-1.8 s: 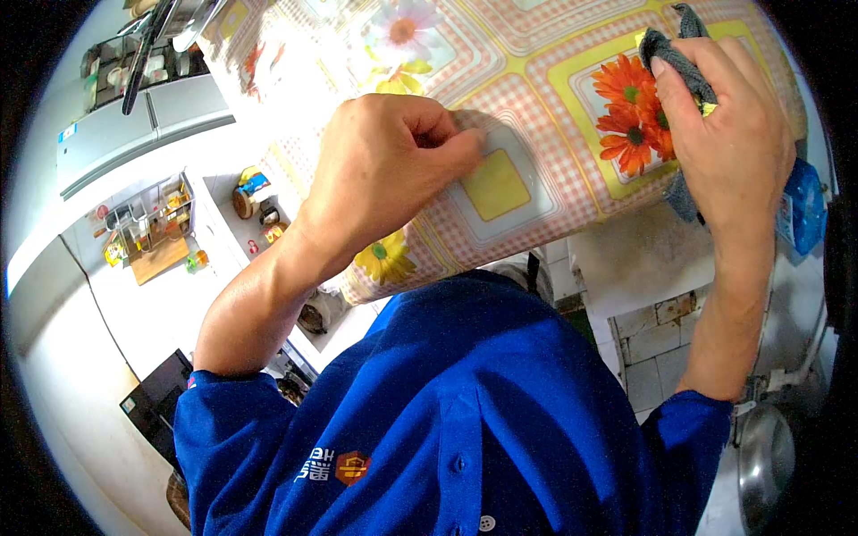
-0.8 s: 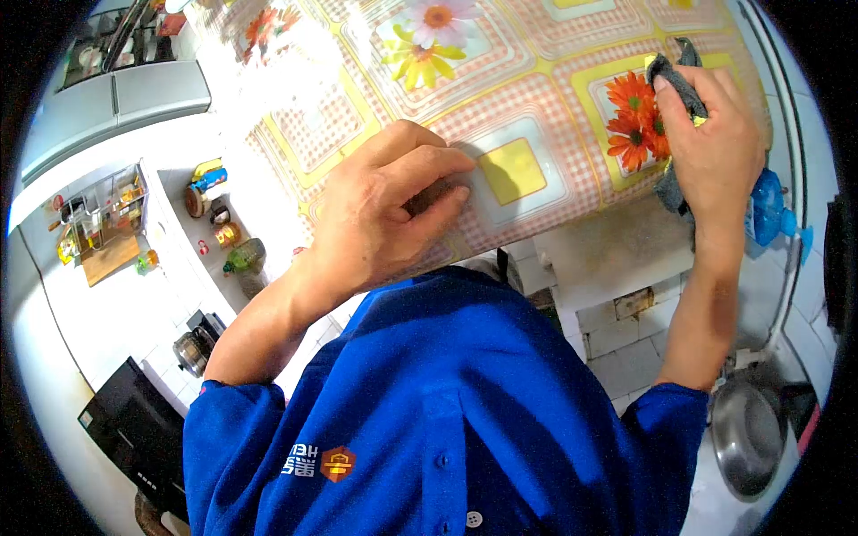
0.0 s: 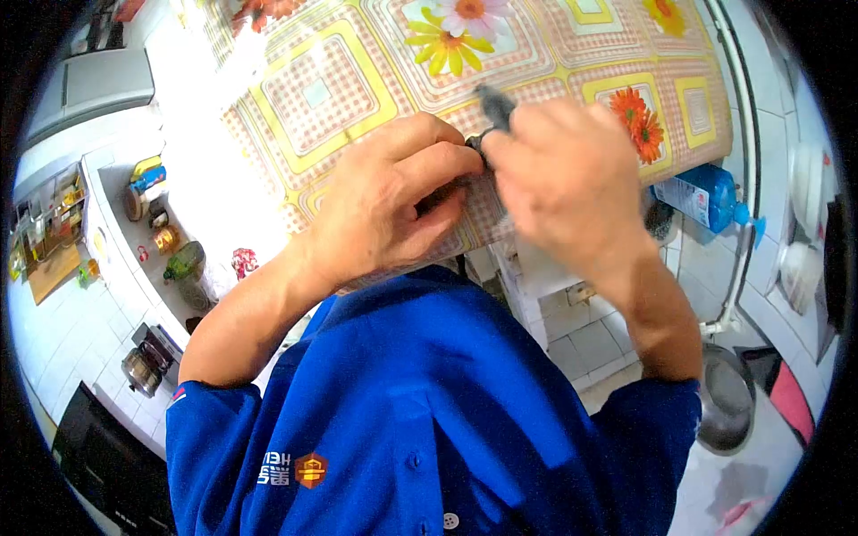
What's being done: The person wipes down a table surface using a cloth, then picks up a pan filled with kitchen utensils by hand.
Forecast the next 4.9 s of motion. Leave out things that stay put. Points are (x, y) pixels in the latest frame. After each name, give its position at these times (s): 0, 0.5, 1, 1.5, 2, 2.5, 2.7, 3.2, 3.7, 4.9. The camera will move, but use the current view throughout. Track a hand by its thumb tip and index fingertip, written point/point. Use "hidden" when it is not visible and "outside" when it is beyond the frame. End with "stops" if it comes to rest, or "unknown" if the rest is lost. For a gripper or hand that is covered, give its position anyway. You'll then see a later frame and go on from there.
yellow and gray cloth: (496, 114) (570, 63) (587, 74) (669, 92) (737, 125) (711, 90) (693, 55) outside outside outside
left hand: (454, 191)/(477, 165) (448, 192)/(466, 175) (438, 179)/(455, 169) (455, 180)/(467, 173) (456, 190)/(469, 175) (454, 195)/(477, 176) (454, 193)/(473, 174) (452, 192)/(475, 173) (454, 198)/(473, 178) (293, 252)/(291, 232)
right hand: (543, 137)/(538, 119) (557, 116)/(564, 120) (587, 122)/(593, 111) (644, 139)/(650, 137) (725, 143)/(730, 133) (735, 78)/(747, 68) (644, 78)/(683, 36) (658, 44)/(656, 28) (651, 16)/(651, 16) outside

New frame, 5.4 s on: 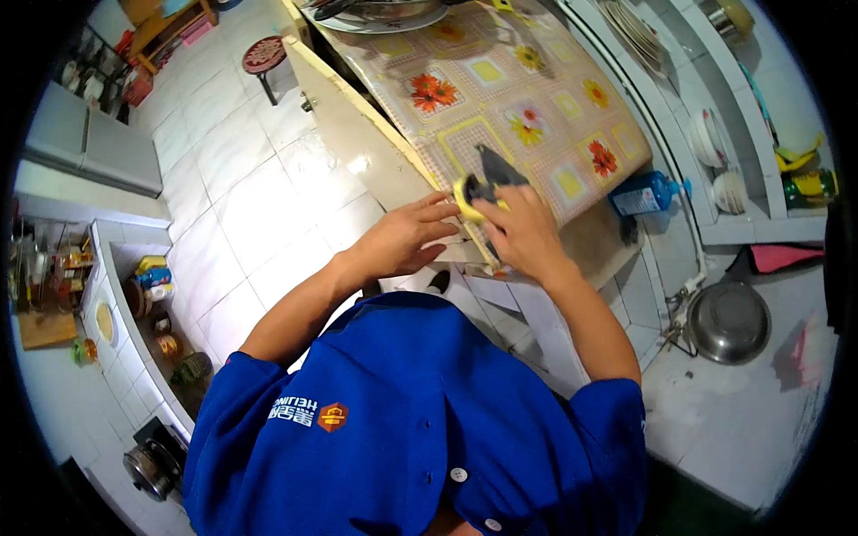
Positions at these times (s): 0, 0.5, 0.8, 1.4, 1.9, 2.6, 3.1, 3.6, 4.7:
yellow and gray cloth: (485, 185) (505, 228) (546, 190) (458, 102) (389, 51) (427, 64) (387, 37) (396, 52) (566, 180)
left hand: (437, 248)/(454, 229) (419, 173)/(425, 164) (363, 139)/(369, 134) (359, 74)/(367, 63) (358, 82)/(366, 69) (361, 81)/(368, 70) stops
right hand: (489, 224)/(479, 203) (506, 265)/(498, 250) (542, 219)/(539, 208) (489, 124)/(487, 116) (386, 75)/(408, 56) (446, 72)/(456, 68) (386, 65)/(395, 57) (395, 88)/(408, 74) (556, 195)/(562, 184)

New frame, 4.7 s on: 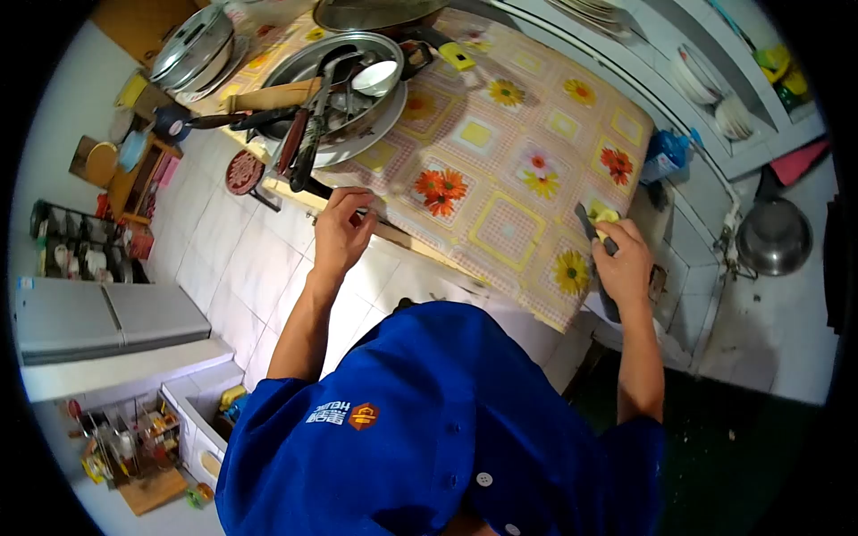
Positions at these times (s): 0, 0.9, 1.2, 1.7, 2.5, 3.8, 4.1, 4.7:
yellow and gray cloth: (602, 241) (549, 220) (549, 220) (549, 220) (549, 220) (519, 351) (509, 378) (573, 386)
left hand: (373, 214)/(372, 200) (241, 141)/(248, 143) (236, 136)/(242, 133) (289, 217)/(287, 221) (522, 361)/(520, 353) (520, 341)/(519, 339) (520, 385)/(518, 387) (578, 382)/(579, 383)
right hand: (594, 244)/(595, 228) (411, 145)/(416, 140) (418, 135)/(432, 126) (627, 351)/(629, 349) (497, 395)/(493, 394) (505, 383)/(495, 372) (525, 388)/(521, 375) (590, 408)/(584, 391)

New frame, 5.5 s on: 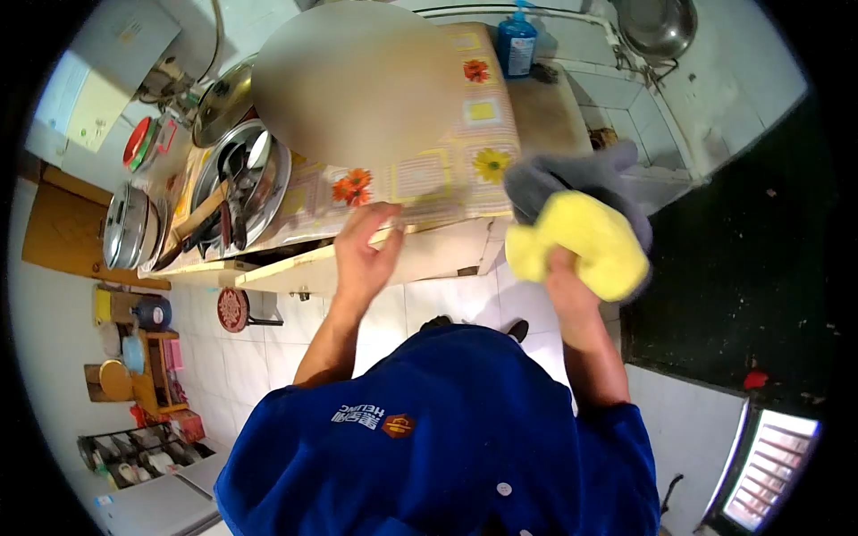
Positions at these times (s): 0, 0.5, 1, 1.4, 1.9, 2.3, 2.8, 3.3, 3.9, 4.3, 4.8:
yellow and gray cloth: (583, 228) (383, 179) (386, 169) (424, 119) (347, 173) stops
metal pan filled with utensils: (241, 185) (241, 185) (241, 185) (241, 185) (241, 185) (241, 185) (241, 185) (233, 187) (234, 190) (232, 198) (209, 203)
left hand: (401, 230)/(398, 209) (332, 235)/(326, 221) (334, 232)/(326, 217) (332, 233)/(325, 218) (213, 276)/(213, 268) (197, 259)/(200, 252) (191, 255)/(196, 250) (200, 244)/(203, 233) (194, 235)/(198, 230) (190, 242)/(196, 237) (167, 266)/(171, 263)
right hand: (529, 255)/(532, 217) (374, 230)/(373, 195) (374, 209)/(360, 183) (435, 138)/(418, 122) (307, 172)/(302, 156) (261, 160)/(267, 164) (268, 163)/(281, 160) (273, 153)/(275, 158) (277, 157)/(279, 157) (274, 171)/(276, 167) (252, 166)/(256, 166)

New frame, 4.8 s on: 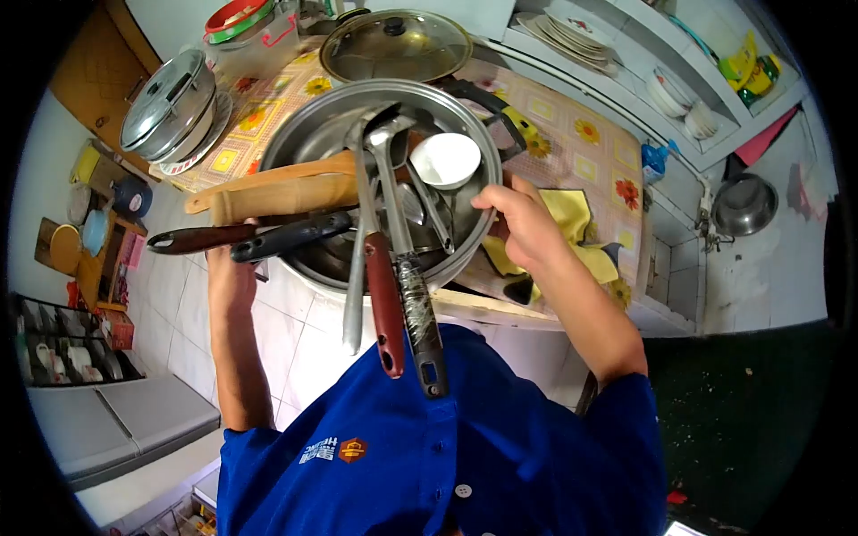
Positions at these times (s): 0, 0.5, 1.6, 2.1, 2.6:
metal pan filled with utensils: (379, 188) (560, 172) (613, 143) stops
left hand: (240, 220)/(244, 215) (363, 179)/(359, 160) (549, 111)/(551, 108) stops
right hand: (479, 193)/(474, 190) (659, 184)/(649, 185) (657, 170)/(654, 169) (652, 166)/(646, 164) (651, 159)/(645, 159)

